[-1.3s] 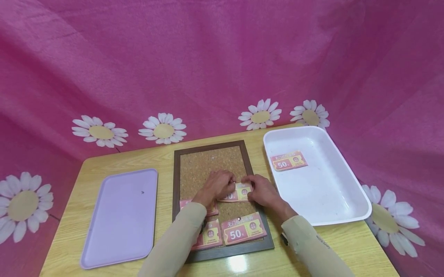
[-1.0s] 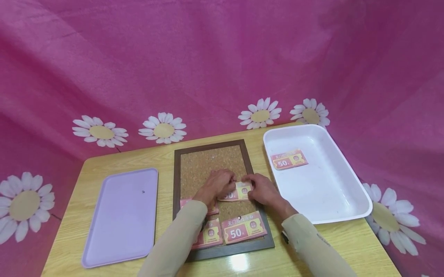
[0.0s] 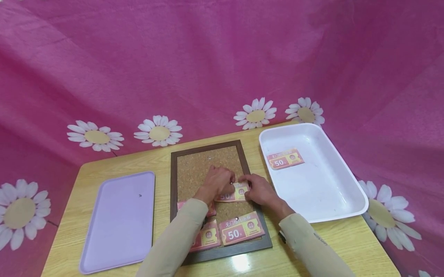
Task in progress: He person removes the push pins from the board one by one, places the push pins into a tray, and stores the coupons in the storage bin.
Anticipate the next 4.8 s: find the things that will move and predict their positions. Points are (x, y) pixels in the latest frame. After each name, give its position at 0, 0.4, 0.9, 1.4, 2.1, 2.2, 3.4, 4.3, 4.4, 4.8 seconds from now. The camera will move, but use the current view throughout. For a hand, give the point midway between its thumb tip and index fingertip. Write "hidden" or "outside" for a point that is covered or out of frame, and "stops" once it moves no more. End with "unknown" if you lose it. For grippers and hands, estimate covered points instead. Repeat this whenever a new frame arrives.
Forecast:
pink and yellow coupon: (232, 192) (232, 192) (232, 192) (232, 192) (234, 187) (235, 185) (248, 178) (264, 173) (264, 172) (265, 169)
small metal push pin: (231, 183) (231, 183) (231, 181) (229, 179) (223, 179) (222, 178) (205, 183) (183, 190) (179, 191) (172, 191)
left hand: (234, 183) (234, 182) (234, 180) (231, 178) (227, 176) (225, 176) (208, 181) (185, 186) (181, 187) (176, 187)
right hand: (245, 186) (245, 186) (245, 186) (245, 185) (246, 178) (245, 177) (259, 170) (276, 164) (276, 163) (279, 161)

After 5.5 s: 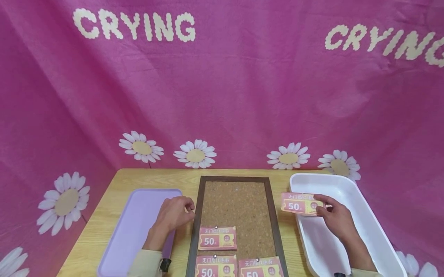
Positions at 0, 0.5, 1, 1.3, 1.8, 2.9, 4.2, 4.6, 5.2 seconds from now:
pink and yellow coupon: (302, 205) (304, 205) (312, 203) (313, 204) (313, 205) (316, 208) (314, 212) stops
small metal push pin: (194, 211) (184, 210) (173, 211) (165, 213) (157, 218) (156, 224) (157, 230) stops
left hand: (197, 208) (186, 208) (177, 208) (169, 210) (162, 215) (161, 221) (162, 228) stops
right hand: (315, 199) (316, 199) (324, 200) (324, 201) (324, 200) (326, 204) (321, 211) (321, 213) (326, 210)

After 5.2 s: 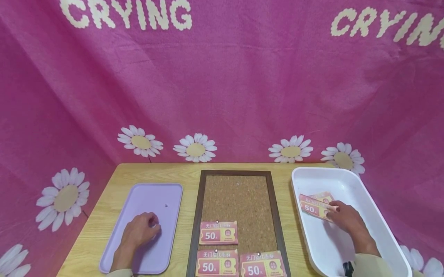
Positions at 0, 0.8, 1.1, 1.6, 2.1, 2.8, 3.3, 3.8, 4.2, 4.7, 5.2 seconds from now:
left hand: (164, 221) (172, 217) (177, 218) (183, 217) (188, 218) (197, 218) (202, 221) (210, 221) (214, 222) (217, 220) (221, 219)
right hand: (328, 204) (319, 199) (314, 199) (302, 199) (294, 202) (279, 207) (270, 211) (259, 215) (255, 217) (247, 219) (243, 221)

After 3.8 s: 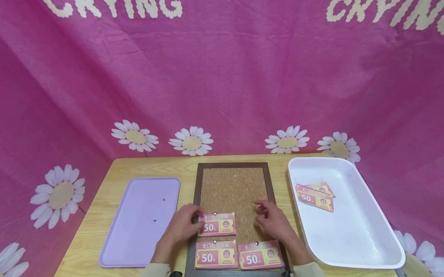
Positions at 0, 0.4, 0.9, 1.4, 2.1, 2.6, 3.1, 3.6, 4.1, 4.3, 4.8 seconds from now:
left hand: (208, 214) (212, 215) (215, 213) (219, 212) stops
right hand: (257, 207) (252, 209) (245, 211) (241, 213) (236, 214) (235, 214) (234, 213) (233, 215) stops

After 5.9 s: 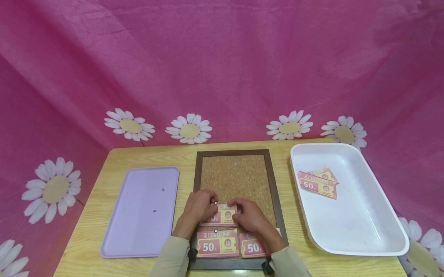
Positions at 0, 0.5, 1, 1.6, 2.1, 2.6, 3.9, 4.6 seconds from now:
pink and yellow coupon: (219, 215) (219, 215) (220, 213) (223, 213) (233, 206) (238, 205) (246, 199) (255, 192)
small metal push pin: (216, 202) (216, 202) (215, 201) (213, 202) (210, 202) (205, 201) (190, 201) (182, 200)
left hand: (219, 201) (219, 200) (219, 200) (218, 200) (214, 200) (208, 199) (194, 199) (185, 197)
right hand: (234, 208) (235, 208) (235, 207) (238, 204) (247, 199) (252, 196) (262, 190) (271, 183)

